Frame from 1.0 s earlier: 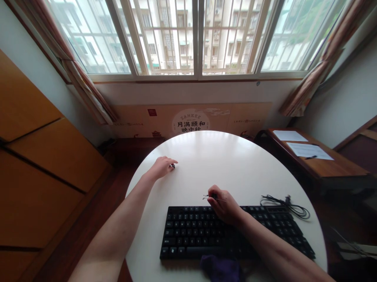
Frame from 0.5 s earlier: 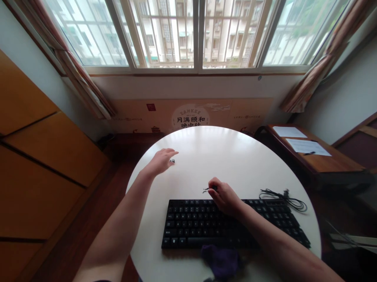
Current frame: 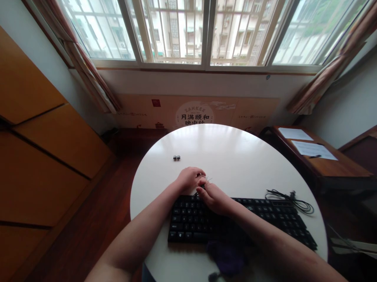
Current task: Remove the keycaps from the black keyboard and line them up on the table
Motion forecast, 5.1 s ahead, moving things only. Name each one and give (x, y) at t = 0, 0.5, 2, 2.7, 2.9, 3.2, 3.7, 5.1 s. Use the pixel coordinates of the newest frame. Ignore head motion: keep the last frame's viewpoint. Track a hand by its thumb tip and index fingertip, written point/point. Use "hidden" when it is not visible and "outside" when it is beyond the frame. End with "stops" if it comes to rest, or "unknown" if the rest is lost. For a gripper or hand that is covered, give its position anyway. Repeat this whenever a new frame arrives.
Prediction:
wire keycap puller: (202, 186) (199, 196) (212, 184) (212, 186) (209, 189) (207, 189) (215, 183) (214, 183)
black keycap: hidden hidden hidden hidden hidden hidden (201, 190) (187, 157)
left hand: (203, 176)/(206, 177) (202, 176)/(206, 174) (184, 158)/(186, 156) (182, 159)/(183, 156) (182, 160)/(184, 156) (186, 155)/(187, 152) (199, 165)/(198, 167) (187, 159)/(191, 157)
right hand: (197, 189)/(199, 190) (197, 194)/(199, 195) (205, 184)/(208, 187) (206, 186)/(207, 189) (204, 190)/(205, 193) (201, 191)/(203, 193) (208, 184)/(208, 188) (208, 183)/(209, 186)

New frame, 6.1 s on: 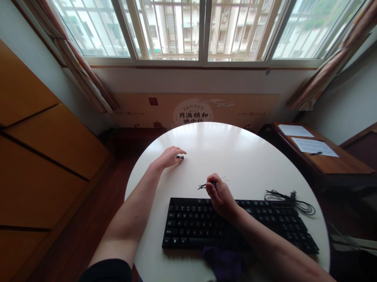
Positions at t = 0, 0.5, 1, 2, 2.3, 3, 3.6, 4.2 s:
wire keycap puller: (212, 184) (213, 190) (209, 198) (229, 184) (228, 184) (227, 187) (218, 192) (229, 183)
black keycap: hidden hidden hidden (211, 182) (188, 156) stops
left hand: (183, 159)/(187, 154) (209, 181)/(206, 183) (212, 180)/(208, 182) (209, 183)/(216, 180) (189, 157)/(193, 154) (185, 159)/(190, 154) (213, 182)/(211, 184) (217, 173)/(217, 175)
right hand: (207, 183)/(208, 187) (206, 191)/(207, 195) (202, 201)/(204, 200) (221, 184)/(224, 186) (221, 183)/(223, 186) (219, 186)/(222, 189) (212, 194)/(214, 196) (222, 183)/(222, 187)

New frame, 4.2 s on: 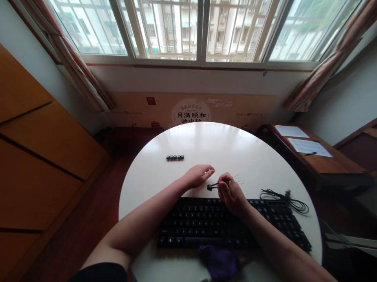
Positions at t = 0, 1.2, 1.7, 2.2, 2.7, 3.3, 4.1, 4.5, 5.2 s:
wire keycap puller: (225, 183) (219, 188) (220, 186) (220, 192) (214, 201) (237, 182) (243, 190) (246, 192) (244, 187)
black keycap: (210, 187) (187, 157) stops
black keycap: hidden hidden hidden hidden hidden (224, 183) (226, 184) (226, 179) (195, 155)
left hand: (214, 173)/(214, 175) (186, 158)/(193, 151) (186, 159)/(191, 150) (211, 184)/(211, 184) (210, 182)/(211, 181) (227, 191)/(229, 185) (228, 194)/(231, 184) (226, 184)/(225, 178) (194, 158)/(195, 156)
right hand: (219, 183)/(218, 187) (213, 188)/(215, 190) (215, 186)/(217, 188) (214, 194)/(215, 196) (209, 204)/(211, 204) (231, 182)/(230, 186) (235, 189)/(234, 192) (238, 191)/(238, 191) (236, 188)/(236, 190)

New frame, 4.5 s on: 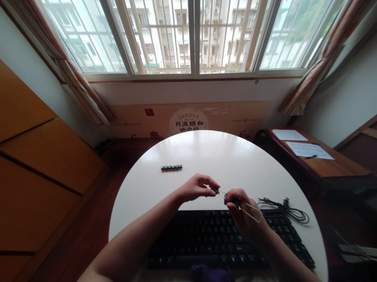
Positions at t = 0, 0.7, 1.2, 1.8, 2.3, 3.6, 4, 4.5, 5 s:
wire keycap puller: (237, 203) (236, 198) (236, 199) (228, 202) (218, 203) (232, 197) (238, 192) (234, 192) (235, 193)
black keycap: (216, 190) (189, 165) (185, 167) stops
black keycap: hidden hidden hidden hidden hidden (217, 197) (206, 182) (190, 164) (187, 165)
left hand: (217, 195)/(218, 188) (189, 167)/(190, 165) (184, 169)/(184, 166) (195, 167)/(194, 160) (215, 187)/(209, 192) (220, 205)/(226, 199) (208, 185)/(213, 182) (190, 166)/(195, 163) (186, 167)/(191, 163)
right hand: (229, 203)/(229, 203) (228, 199)/(228, 201) (228, 200)/(229, 202) (221, 204)/(223, 208) (212, 207)/(214, 210) (225, 198)/(226, 201) (230, 192)/(231, 197) stops

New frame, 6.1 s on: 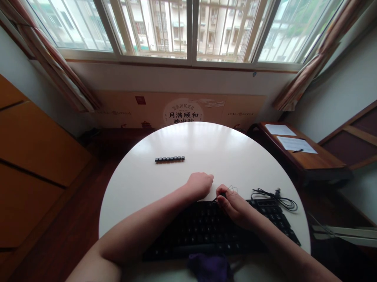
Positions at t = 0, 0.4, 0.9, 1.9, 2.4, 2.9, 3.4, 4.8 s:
wire keycap puller: (223, 194) (218, 203) (239, 187) (241, 188) (241, 189) (232, 196) (230, 194) (251, 189)
black keycap: hidden hidden (223, 187) (188, 158) stops
left hand: (210, 184)/(209, 185) (208, 183)/(208, 184) (225, 193)/(229, 188) (189, 161)/(190, 159) (188, 161)/(188, 158) (216, 179)/(210, 184) (215, 185)/(210, 190) (211, 162)/(212, 160)
right hand: (217, 196)/(219, 200) (214, 205)/(216, 206) (235, 186)/(233, 190) (237, 188)/(235, 192) (236, 188)/(235, 192) (226, 197)/(227, 200) (225, 195)/(226, 199) (246, 186)/(243, 192)

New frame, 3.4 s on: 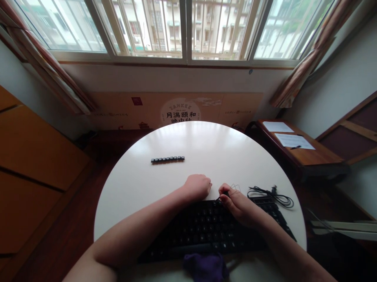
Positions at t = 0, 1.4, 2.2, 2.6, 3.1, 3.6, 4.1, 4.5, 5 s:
wire keycap puller: (226, 193) (246, 188) (241, 190) (242, 190) (242, 191) (231, 192) (232, 195) (232, 195) (235, 197)
black keycap: hidden (204, 159) (187, 158) stops
left hand: (211, 185)/(207, 190) (206, 161)/(208, 159) (188, 160)/(191, 156) (186, 160)/(190, 156) (187, 159)/(190, 155) (215, 187)/(213, 190) (218, 180)/(215, 184) stops
right hand: (220, 195)/(221, 199) (241, 185)/(239, 191) (237, 187)/(235, 194) (237, 187)/(236, 194) (239, 187)/(236, 194) (227, 191)/(225, 197) (228, 192)/(227, 199) (227, 192)/(225, 198) (232, 192)/(229, 200)

